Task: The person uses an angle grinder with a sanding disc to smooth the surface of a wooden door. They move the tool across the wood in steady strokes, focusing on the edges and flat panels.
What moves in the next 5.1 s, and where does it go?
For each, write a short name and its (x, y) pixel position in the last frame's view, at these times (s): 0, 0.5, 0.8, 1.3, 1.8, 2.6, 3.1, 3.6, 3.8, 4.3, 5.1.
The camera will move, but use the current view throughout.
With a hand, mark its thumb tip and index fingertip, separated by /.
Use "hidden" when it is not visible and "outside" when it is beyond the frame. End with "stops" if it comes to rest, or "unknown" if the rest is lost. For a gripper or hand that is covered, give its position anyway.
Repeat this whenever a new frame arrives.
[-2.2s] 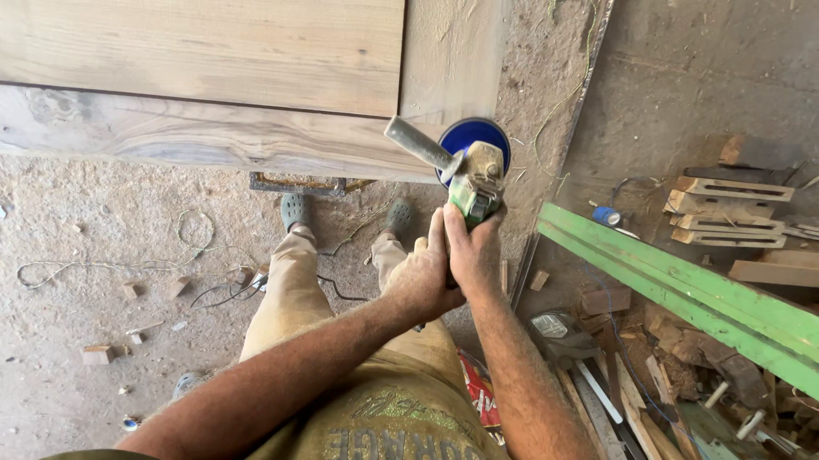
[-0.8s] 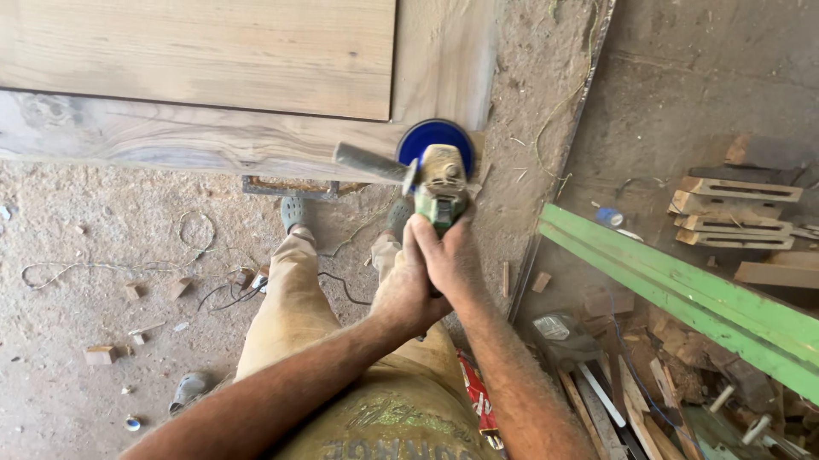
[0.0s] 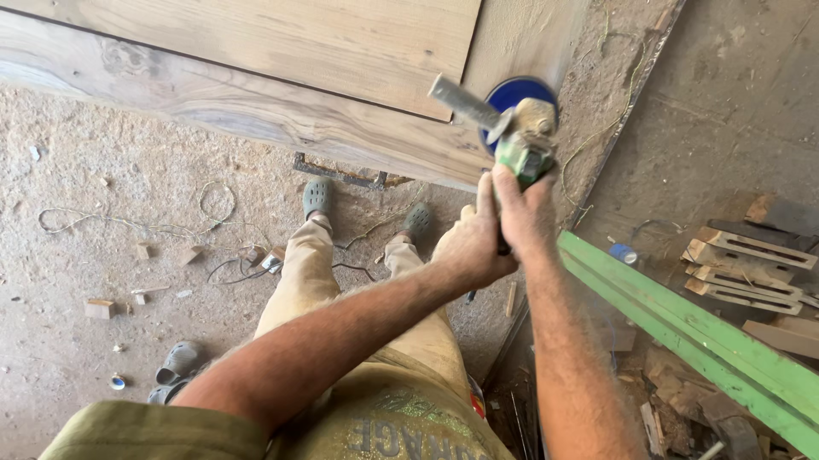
green angle grinder with blue sanding disc: (525, 153) (493, 192) (483, 193) (510, 197) (399, 207) (315, 194) (561, 263) (565, 277) (558, 264) (564, 251) (545, 262)
left hand: (514, 259)/(475, 173) (494, 292)/(451, 209) (489, 292)/(441, 214) (492, 296)/(459, 212) (390, 305)/(363, 230) (338, 275)/(314, 216) (495, 335)/(515, 260) (567, 348)/(523, 319) (565, 330)/(525, 307) (591, 317)/(553, 308) (569, 328)/(524, 316)
right hand: (502, 169)/(549, 157) (472, 207)/(515, 189) (459, 207)/(499, 189) (485, 208)/(523, 196) (368, 223)/(402, 203) (288, 210)/(319, 177) (548, 269)/(555, 252) (581, 271)/(547, 273) (576, 256)/(541, 250) (577, 238)/(542, 241) (557, 251)/(523, 257)

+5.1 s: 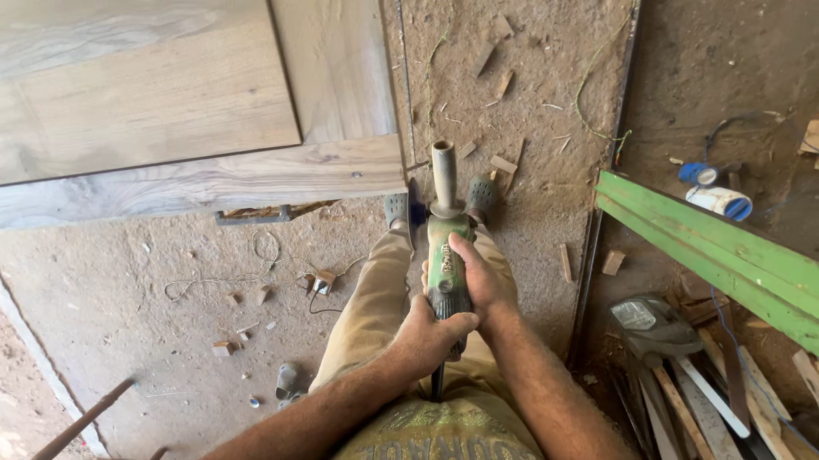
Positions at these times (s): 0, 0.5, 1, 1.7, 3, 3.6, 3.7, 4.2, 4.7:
green angle grinder with blue sanding disc: (447, 248) (446, 236) (446, 226) (452, 239) (447, 240) (447, 229) (445, 217) (445, 218) (446, 193)
left hand: (474, 317)/(443, 310) (476, 310)/(445, 304) (477, 297)/(448, 288) (481, 304)/(451, 303) (479, 313)/(454, 307) (479, 301)/(459, 298) (479, 291)/(455, 287) (477, 291)/(453, 288) (479, 265)/(452, 263)
right hand: (455, 233)/(431, 247) (454, 219)/(428, 240) (454, 210)/(433, 224) (460, 222)/(445, 227) (455, 228)/(430, 243) (454, 214)/(428, 234) (453, 203)/(427, 226) (452, 206)/(428, 222) (452, 180)/(428, 203)

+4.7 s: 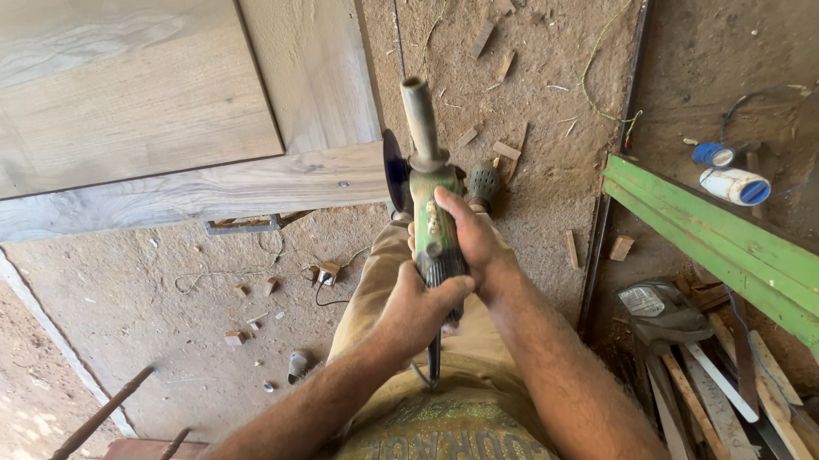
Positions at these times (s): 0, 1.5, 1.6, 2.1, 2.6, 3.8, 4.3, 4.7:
green angle grinder with blue sanding disc: (435, 204) (506, 229) (508, 215) (457, 126) outside outside outside outside
left hand: (469, 282)/(443, 276) (529, 330)/(490, 307) (532, 326)/(492, 299) (478, 240)/(439, 226) (460, 4)/(419, 32) outside outside/(409, 21) (445, 7)/(410, 45)
right hand: (441, 191)/(419, 212) (522, 214)/(486, 228) (528, 201)/(486, 216) (476, 103)/(433, 137) outside outside outside outside

